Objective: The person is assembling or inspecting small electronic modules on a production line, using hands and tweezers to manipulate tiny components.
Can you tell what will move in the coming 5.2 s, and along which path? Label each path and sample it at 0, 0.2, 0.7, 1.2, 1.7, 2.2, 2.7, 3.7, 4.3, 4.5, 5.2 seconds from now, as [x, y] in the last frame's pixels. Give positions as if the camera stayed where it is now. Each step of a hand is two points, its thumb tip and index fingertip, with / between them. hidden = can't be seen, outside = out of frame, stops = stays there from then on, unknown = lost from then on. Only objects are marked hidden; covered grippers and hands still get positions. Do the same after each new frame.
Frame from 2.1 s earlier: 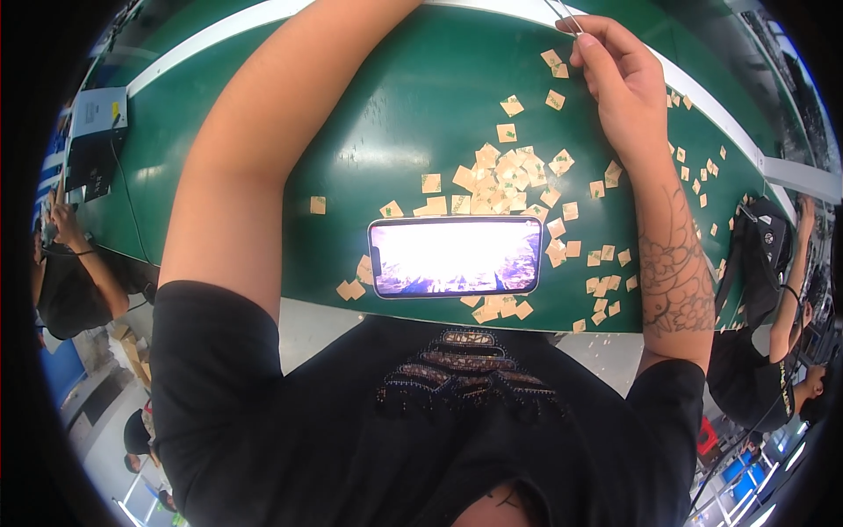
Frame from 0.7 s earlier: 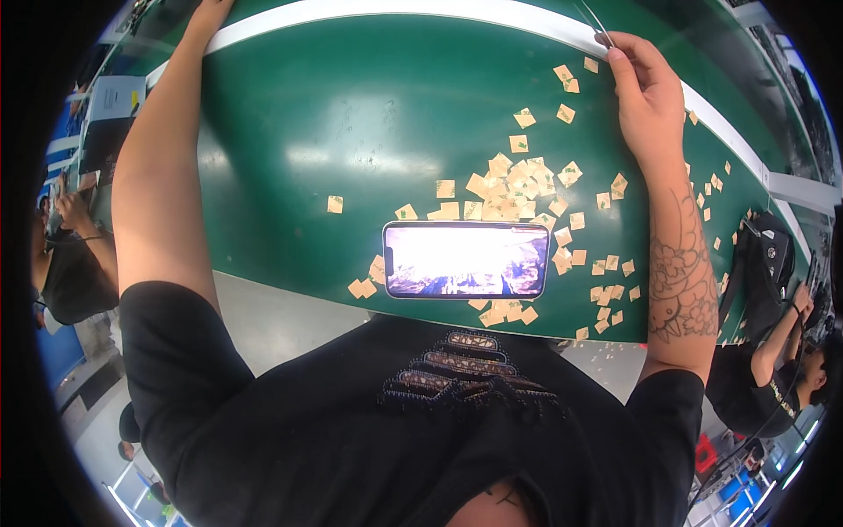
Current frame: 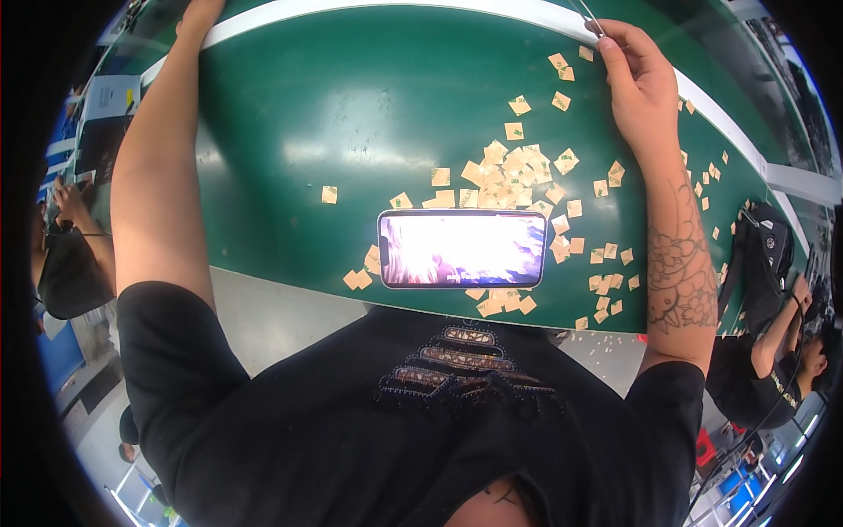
metal tweezers: [591, 17] [586, 13] [581, 15] [585, 19] [578, 16] [585, 21] [590, 24] [591, 23] [585, 21] [575, 7] [566, 7]
left hand: outside outside outside [216, 0]/outside [197, 11]/outside outside outside outside outside outside outside

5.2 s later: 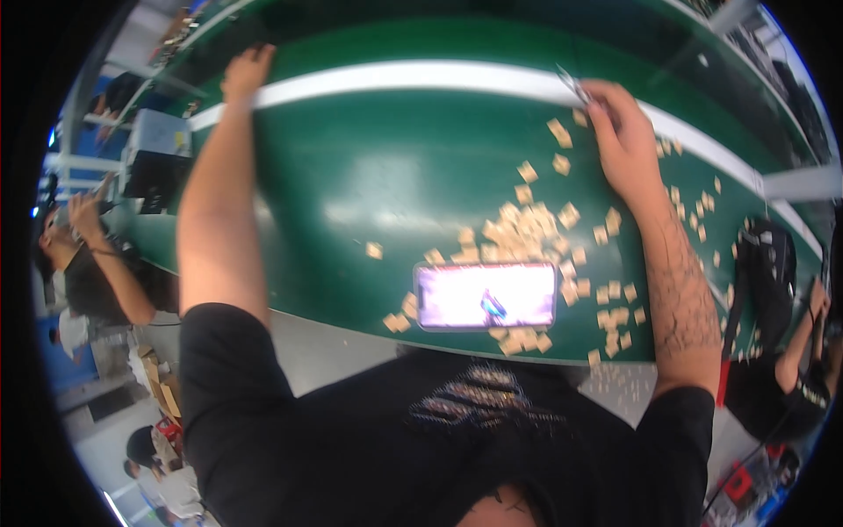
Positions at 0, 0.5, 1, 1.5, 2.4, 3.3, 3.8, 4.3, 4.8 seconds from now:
metal tweezers: [574, 86] [591, 97] [596, 102] [599, 104] [598, 110] [590, 108] [541, 169] [558, 143] [568, 143]
left hand: [277, 45]/[265, 41] [247, 62]/[230, 62] [250, 54]/[229, 58] [247, 58]/[226, 63] [234, 72]/[220, 71] [497, 201]/[529, 128] [505, 180]/[541, 134] [507, 176]/[531, 123] [502, 180]/[516, 147]
right hand: [596, 106]/[587, 89] [604, 118]/[595, 97] [609, 116]/[601, 101] [608, 114]/[599, 100] [607, 115]/[598, 100] [594, 116]/[586, 108] [557, 175]/[555, 165] [560, 157]/[560, 147] [538, 160]/[540, 146]

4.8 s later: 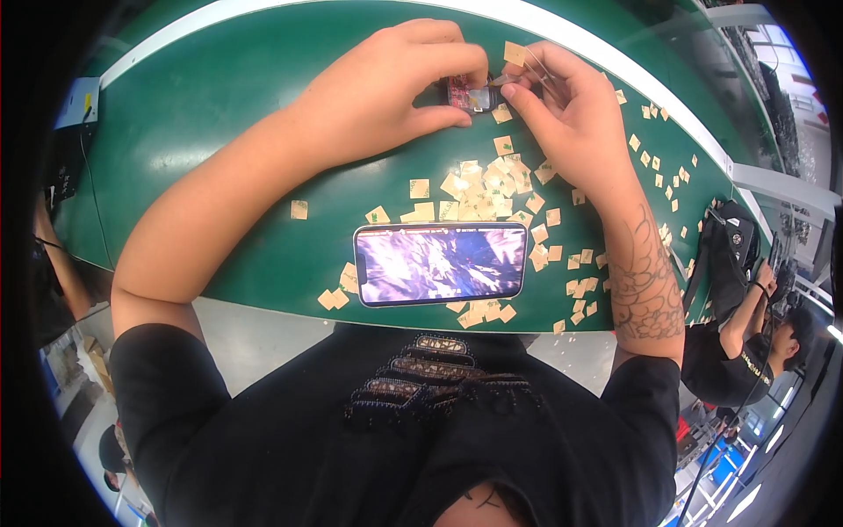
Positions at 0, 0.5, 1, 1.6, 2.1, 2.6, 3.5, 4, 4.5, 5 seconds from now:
metal tweezers: [543, 76] [552, 89] [542, 87] [548, 88] [520, 86] [532, 90] [509, 78] [566, 72] [605, 49] [652, 16]
small electronic module with red circuit board and battery: [473, 94] [481, 107] [477, 108] [480, 109] [478, 114] [476, 105] [481, 115] [500, 89] [542, 47] [622, 10]
tan square of adhesive backing paper: [515, 54] [523, 67] [511, 69] [518, 62] [491, 72] [507, 62] [479, 60] [561, 36] [608, 16] [577, 37]
left hand: [453, 114]/[477, 73] [462, 120]/[471, 92] [456, 116]/[474, 89] [456, 118]/[470, 94] [457, 123]/[470, 97] [458, 124]/[477, 79] [461, 121]/[475, 74] [475, 100]/[506, 48] [473, 75]/[490, 20] [474, 82]/[501, 28]
right hand: [501, 91]/[505, 75] [515, 103]/[506, 76] [516, 103]/[509, 76] [515, 103]/[508, 83] [503, 104]/[498, 77] [493, 108]/[491, 82] [491, 93]/[488, 82] [497, 85]/[497, 71] [557, 46]/[557, 30] [625, 13]/[636, 8]

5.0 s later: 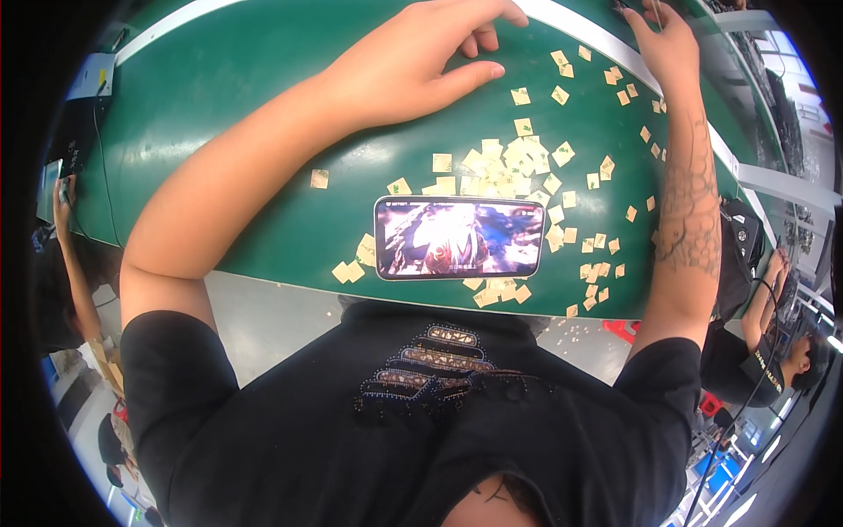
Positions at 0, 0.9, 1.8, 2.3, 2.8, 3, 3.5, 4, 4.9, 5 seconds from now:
metal tweezers: [656, 13] [536, 84] [521, 95] [523, 95] [529, 87] stops
small electronic module with red circuit board and battery: [628, 7] [699, 90] stops
tan square of adhesive backing paper: [586, 28] [518, 77] [510, 83] [514, 83] [517, 74] stops
left hand: [490, 66]/[516, 17] [500, 92]/[521, 70] [500, 82]/[503, 67] [505, 86]/[509, 65] [506, 86]/[495, 72] [505, 86]/[496, 74] [505, 88]/[497, 80] [504, 80]/[499, 73] stops
right hand: [631, 9]/[641, 5] [535, 96]/[523, 82] [524, 107]/[512, 89] [524, 109]/[517, 88] [528, 105]/[520, 83] [533, 106]/[522, 84] stops

